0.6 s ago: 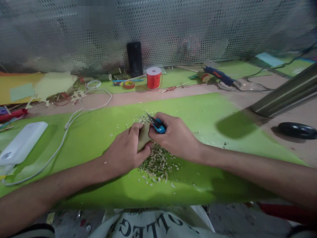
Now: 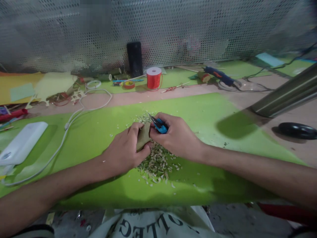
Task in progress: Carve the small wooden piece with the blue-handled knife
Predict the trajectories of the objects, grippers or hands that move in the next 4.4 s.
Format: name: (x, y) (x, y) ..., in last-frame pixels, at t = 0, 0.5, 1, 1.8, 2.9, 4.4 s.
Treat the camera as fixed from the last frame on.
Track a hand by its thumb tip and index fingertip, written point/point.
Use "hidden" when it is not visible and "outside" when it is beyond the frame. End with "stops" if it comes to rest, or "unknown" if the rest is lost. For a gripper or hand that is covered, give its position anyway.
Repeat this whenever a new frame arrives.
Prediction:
small hollow wooden piece: (144, 136) (142, 134) (141, 132) (138, 134) (132, 130) (132, 137)
blue-handled utility knife: (159, 125) (164, 123) (170, 119) (167, 123) (164, 131) (171, 142)
left hand: (147, 143)/(144, 128) (147, 141)/(143, 129) (142, 140)/(143, 132) (144, 142)/(144, 128) (148, 136)/(141, 129) (151, 148)/(144, 140)
right hand: (151, 130)/(158, 131) (152, 128)/(156, 130) (156, 125)/(159, 125) (155, 129)/(158, 126) (153, 136)/(153, 137) (153, 147)/(157, 148)

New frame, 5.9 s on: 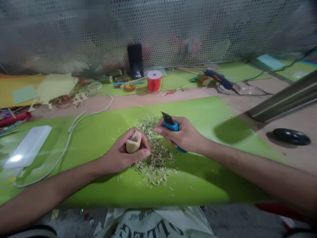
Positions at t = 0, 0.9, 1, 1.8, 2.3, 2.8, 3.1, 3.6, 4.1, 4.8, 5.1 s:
small hollow wooden piece: (133, 142) (134, 142) (133, 142) (135, 140) (135, 141) (135, 141) (135, 140) (134, 141) (134, 141) (136, 138) (139, 129)
blue-handled utility knife: (171, 126) (168, 127) (168, 127) (165, 127) (164, 129) (166, 131) (166, 131) (165, 130) (164, 131) (158, 139) (162, 131)
left hand: (150, 152)/(145, 146) (150, 151)/(145, 146) (150, 151)/(145, 146) (149, 148)/(144, 144) (150, 149)/(145, 144) (150, 148)/(144, 144) (149, 149)/(145, 144) (149, 149)/(145, 144) (149, 150)/(144, 144) (153, 146)/(145, 136) (161, 138)/(149, 128)
right hand: (151, 133)/(161, 134) (152, 136)/(154, 132) (152, 138)/(154, 132) (153, 137)/(154, 133) (150, 138)/(154, 135) (155, 140)/(155, 140) (151, 141)/(154, 140) (150, 144)/(157, 137) (150, 142)/(152, 136) (151, 144)/(149, 140) (152, 135)/(153, 133)

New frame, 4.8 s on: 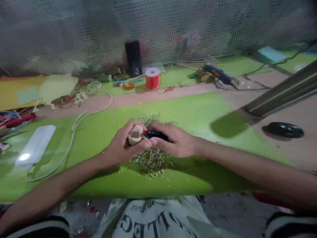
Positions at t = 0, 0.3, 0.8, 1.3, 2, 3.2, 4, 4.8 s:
small hollow wooden piece: (135, 135) (138, 126) (138, 137) (141, 140) (142, 143) (141, 142) (140, 139) (143, 142)
blue-handled utility knife: (157, 135) (159, 128) (155, 138) (155, 140) (156, 136) (154, 141) (156, 135) (155, 140)
left hand: (151, 142)/(144, 132) (158, 134)/(148, 125) (156, 148)/(145, 135) (156, 149)/(146, 138) (157, 146)/(145, 141) (157, 149)/(145, 139) (156, 143)/(143, 139) (159, 146)/(146, 138)
right hand: (149, 140)/(148, 137) (150, 132)/(152, 130) (152, 142)/(149, 137) (155, 143)/(153, 141) (154, 140)/(154, 138) (156, 142)/(155, 140) (154, 138)/(156, 136) (155, 142)/(156, 140)

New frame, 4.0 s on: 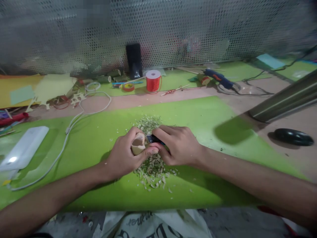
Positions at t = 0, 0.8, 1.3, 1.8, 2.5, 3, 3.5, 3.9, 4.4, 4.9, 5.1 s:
blue-handled utility knife: (156, 139) (155, 145) (155, 143) (161, 136) (156, 145) (156, 140) (155, 143) stops
left hand: (155, 148)/(142, 143) (159, 152)/(145, 143) (158, 151)/(144, 144) (153, 145)/(142, 142) (149, 154)/(146, 140) (146, 146)/(149, 137) (147, 151)/(148, 136) (153, 152)/(149, 135) (157, 151)/(149, 138) (157, 150)/(148, 139) (157, 151)/(147, 140)
right hand: (153, 142)/(155, 141) (155, 147)/(156, 145) (154, 146)/(156, 144) (154, 140)/(159, 136) (150, 151)/(154, 145) (150, 149)/(150, 136) (150, 149)/(151, 140) (152, 149)/(152, 143) (154, 149)/(154, 146) stops

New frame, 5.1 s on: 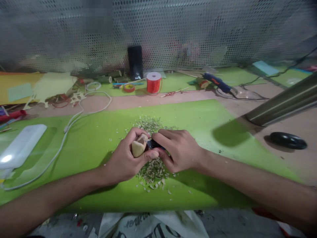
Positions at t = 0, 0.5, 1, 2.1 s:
right hand: (154, 148)/(155, 145) (152, 148)/(155, 144) (152, 151)/(154, 148) (151, 153)/(154, 151)

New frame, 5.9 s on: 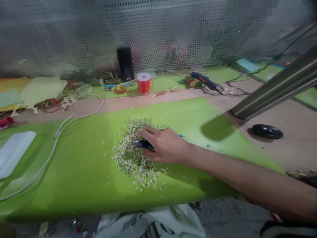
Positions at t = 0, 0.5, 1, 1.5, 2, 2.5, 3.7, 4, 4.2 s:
small hollow wooden piece: hidden hidden hidden (131, 139) (132, 147) (133, 149) (141, 155) (141, 158) (138, 156)
blue-handled utility knife: (146, 144) (148, 144) (149, 138) (148, 141) (146, 146) (149, 145) (158, 145) (154, 144) (149, 145)
right hand: (144, 147)/(141, 137) (143, 147)/(141, 138) (143, 142)/(144, 136) (146, 145)/(143, 139) (146, 149)/(143, 141) (146, 145)/(144, 141) (145, 179)/(158, 146) (143, 181)/(155, 146) (138, 180)/(150, 144)

